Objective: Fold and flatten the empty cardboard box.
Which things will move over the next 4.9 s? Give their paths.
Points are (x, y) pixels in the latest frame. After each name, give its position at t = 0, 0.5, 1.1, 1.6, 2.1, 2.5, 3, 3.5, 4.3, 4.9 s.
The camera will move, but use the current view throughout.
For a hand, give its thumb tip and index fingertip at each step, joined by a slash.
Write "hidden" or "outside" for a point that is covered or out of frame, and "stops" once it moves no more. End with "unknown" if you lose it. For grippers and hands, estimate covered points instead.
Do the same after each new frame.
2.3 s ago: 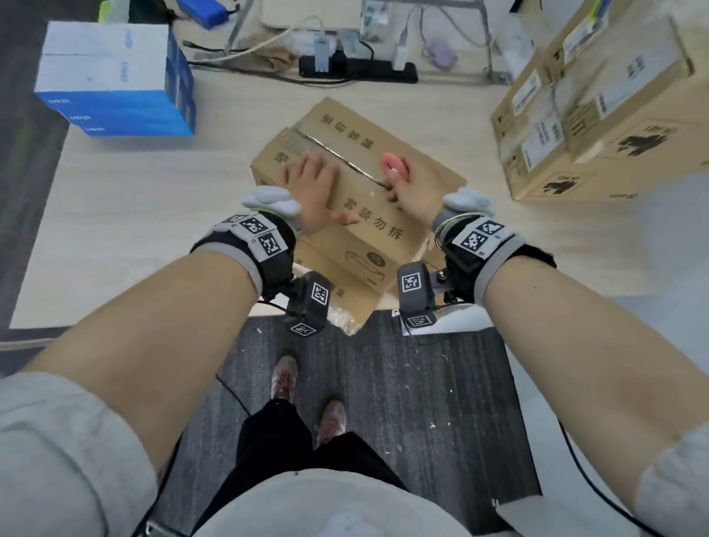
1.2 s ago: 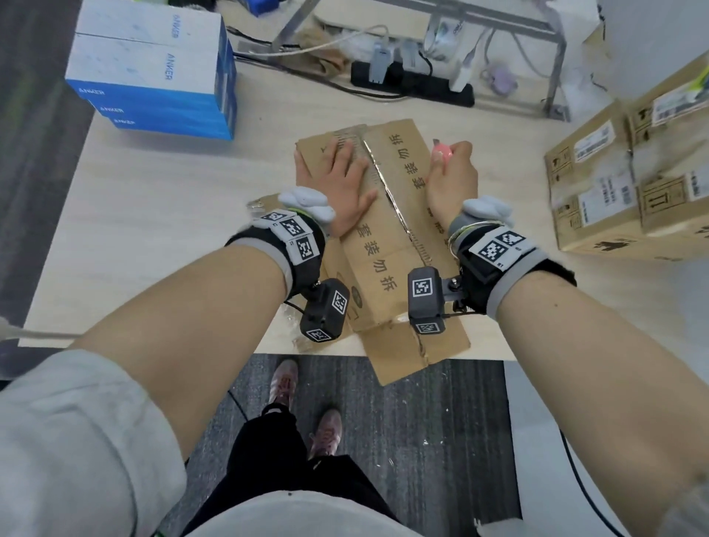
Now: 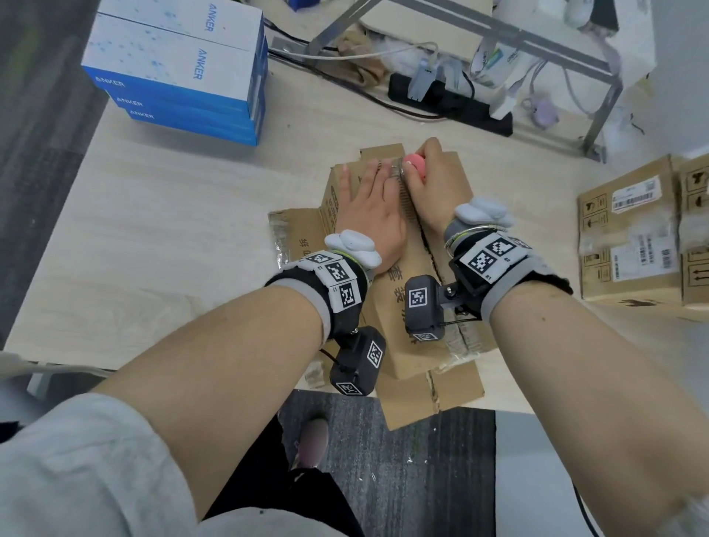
brown cardboard box with Chinese print: (397, 260) (398, 263) (399, 261) (400, 259) (400, 262) (402, 261) (404, 259) (406, 259) stops
small pink box cutter: (415, 165) (409, 166) (414, 174) (412, 175) (414, 178) (414, 187) (416, 190) (422, 200) (426, 218) (435, 232)
left hand: (392, 206)/(391, 177) (392, 207)/(390, 178) (396, 204)/(389, 180) (397, 199)/(389, 190) (400, 216)/(395, 190) (403, 215)/(397, 184) (408, 215)/(405, 186) (411, 212)/(405, 179) (418, 234)/(410, 206) (426, 237)/(408, 209)
right hand: (408, 158)/(418, 163) (404, 162)/(413, 166) (407, 171)/(416, 172) (405, 174)/(417, 174) (405, 174)/(417, 180) (414, 183)/(421, 185) (413, 192)/(418, 193) (420, 200)/(424, 201) (426, 214)/(433, 213) (433, 229)/(440, 230)

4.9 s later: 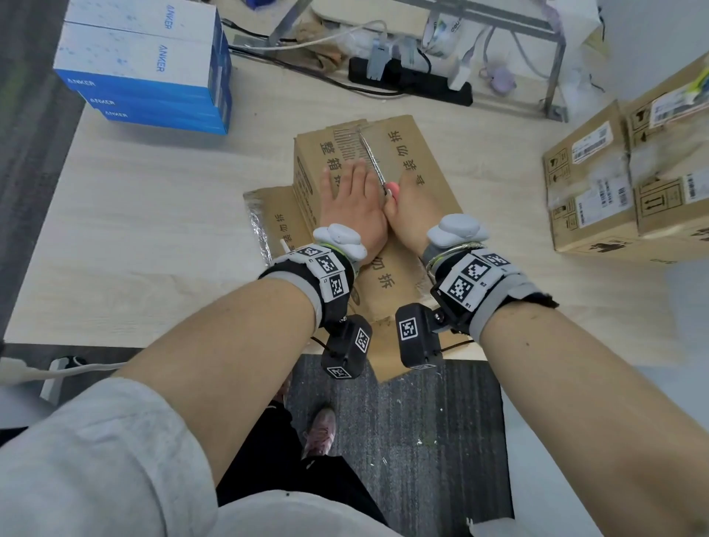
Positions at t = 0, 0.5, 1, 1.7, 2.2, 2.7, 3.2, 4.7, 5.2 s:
small pink box cutter: (393, 189) (403, 185) (375, 149) (377, 158) (381, 167) (387, 175) (392, 183) (404, 210) (414, 222)
left hand: (383, 192)/(367, 171) (377, 195)/(368, 169) (360, 182)/(359, 175) (370, 170)/(359, 176) (374, 172)/(358, 176) (375, 180)/(371, 167) (383, 198)/(370, 175) (389, 206)/(372, 177) (377, 208)/(375, 181)
right hand: (389, 185)/(399, 187) (399, 182)/(410, 184) (371, 144)/(383, 152) (374, 153)/(387, 157) (380, 164)/(390, 167) (388, 178)/(395, 175) (388, 184)/(393, 179) (402, 212)/(409, 210) (409, 221)/(418, 224)

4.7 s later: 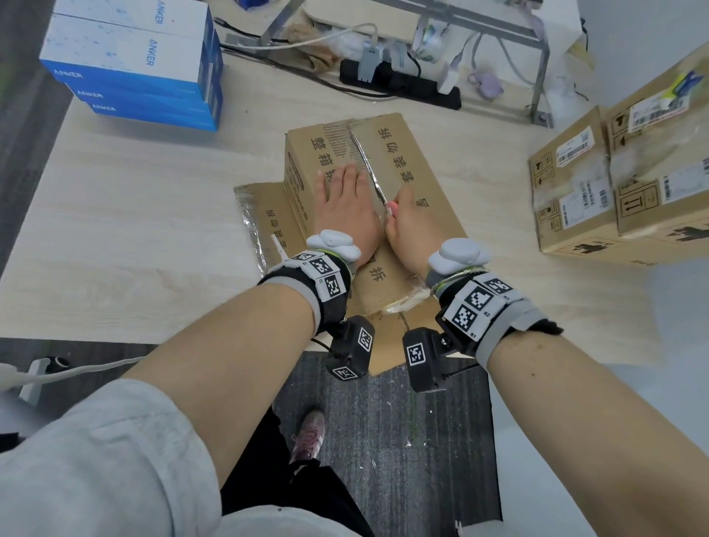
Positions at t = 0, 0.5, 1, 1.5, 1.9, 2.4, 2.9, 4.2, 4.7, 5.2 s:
small pink box cutter: (392, 207) (401, 218) (403, 221) (411, 235) (412, 239) (398, 185) (364, 143) (390, 192) (398, 205) (408, 220)
left hand: (376, 202)/(361, 174) (365, 204)/(364, 178) (393, 227)/(378, 209) (394, 229)/(380, 199) (381, 231)/(379, 197) (368, 208)/(363, 202) (345, 170)/(345, 157) (376, 209)/(365, 185) stops
right hand: (390, 209)/(397, 207) (396, 218)/(406, 221) (401, 219)/(408, 222) (405, 236)/(416, 238) (412, 240)/(421, 242) (391, 184)/(402, 184) (359, 140)/(367, 141) (383, 189)/(396, 187) (396, 207)/(406, 206) (405, 218)/(418, 224)

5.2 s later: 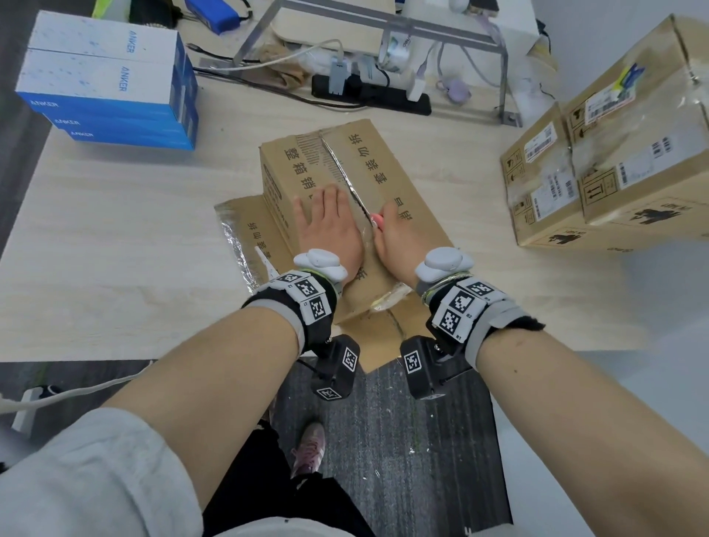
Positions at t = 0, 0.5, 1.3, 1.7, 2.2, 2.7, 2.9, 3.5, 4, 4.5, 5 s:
brown cardboard box with Chinese print: (349, 215) (352, 215) (354, 219) (355, 220) (356, 221) (354, 223) stops
small pink box cutter: (378, 220) (385, 231) (395, 245) (400, 251) (405, 259) (412, 268) (414, 275) (425, 281) (406, 260) (416, 272) (440, 266)
left hand: (346, 216)/(336, 189) (370, 231)/(353, 206) (383, 250)/(368, 223) (385, 253)/(372, 226) (377, 254)/(369, 223) (376, 256)/(369, 223) (376, 256)/(369, 223) (375, 254)/(368, 223) (380, 253)/(370, 224) (376, 253)/(370, 223) (375, 253)/(369, 231)
right hand: (374, 219)/(388, 224) (379, 231)/(390, 233) (388, 246)/(398, 247) (397, 252)/(407, 250) (403, 267)/(409, 260) (408, 269)/(419, 266) (412, 277)/(422, 272) (425, 284)/(432, 279) (400, 260)/(412, 260) (416, 275)/(423, 266) (434, 266)/(441, 265)

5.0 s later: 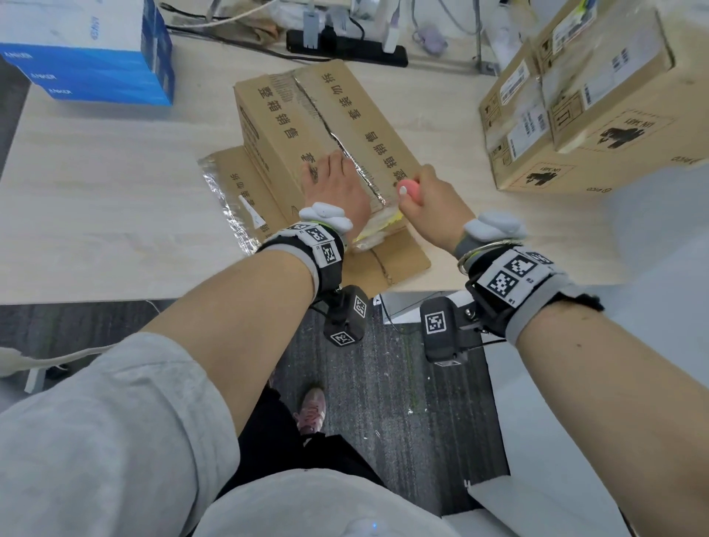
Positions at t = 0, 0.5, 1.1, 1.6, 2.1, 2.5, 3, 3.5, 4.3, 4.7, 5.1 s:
brown cardboard box with Chinese print: (329, 161) (319, 153) (314, 152) (313, 153) (313, 151) (314, 150) (317, 149) (316, 148) stops
small pink box cutter: (409, 189) (341, 105) (300, 74) (295, 75) (305, 89) (306, 89) (316, 106) (319, 112) (321, 118) (323, 124) (331, 131)
left hand: (348, 184)/(343, 167) (292, 117)/(287, 99) (289, 97)/(281, 73) (286, 98)/(282, 76) (288, 87)/(282, 83) (302, 120)/(292, 91) (302, 110)/(292, 95) (302, 110)/(292, 96) (308, 123)/(298, 105) (307, 116)/(297, 105) (311, 115)/(299, 104)
right hand: (402, 188)/(411, 189) (330, 98)/(340, 106) (293, 66)/(306, 72) (291, 70)/(305, 73) (305, 86)/(313, 87) (308, 88)/(315, 89) (312, 96)/(321, 100) (318, 108)/(327, 105) (321, 114)/(330, 116) (329, 122)/(335, 118) (332, 128)/(340, 126)

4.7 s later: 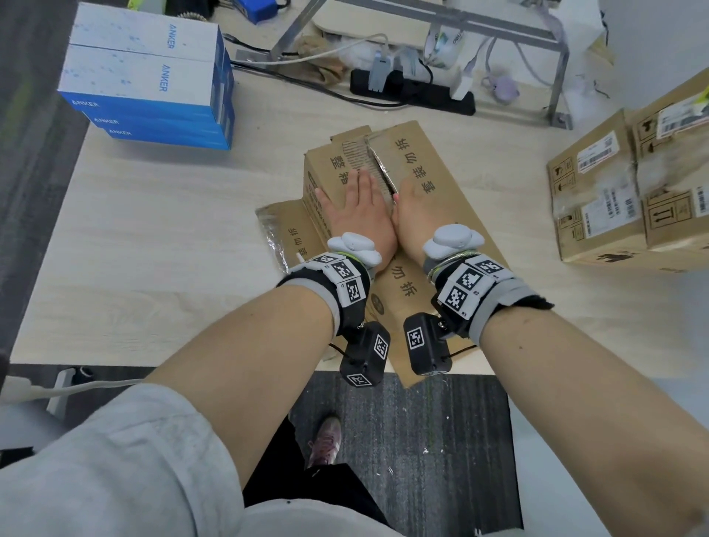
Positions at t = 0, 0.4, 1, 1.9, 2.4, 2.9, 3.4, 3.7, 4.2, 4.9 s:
brown cardboard box with Chinese print: (390, 225) (391, 223) (392, 223) (395, 223) (397, 224) (399, 225) (399, 225) (402, 227) stops
small pink box cutter: (395, 198) (405, 209) (410, 213) (423, 234) (427, 240) (433, 248) (441, 259) (441, 258) (446, 267) (462, 289)
left hand: (385, 199)/(369, 175) (391, 201)/(371, 175) (393, 220)/(376, 188) (390, 222)/(376, 191) (412, 242)/(395, 212) (405, 245)/(394, 212) (402, 244)/(393, 211) (432, 264)/(413, 232) (430, 268)/(410, 233) (428, 269)/(410, 234)
right hand: (403, 199)/(408, 192) (407, 208)/(414, 203) (407, 214)/(416, 212) (424, 233)/(434, 236) (427, 243)/(436, 241) (440, 250)/(443, 251) (442, 259)/(450, 258) (441, 260)/(448, 261) (455, 274)/(459, 262) (474, 300)/(475, 284)

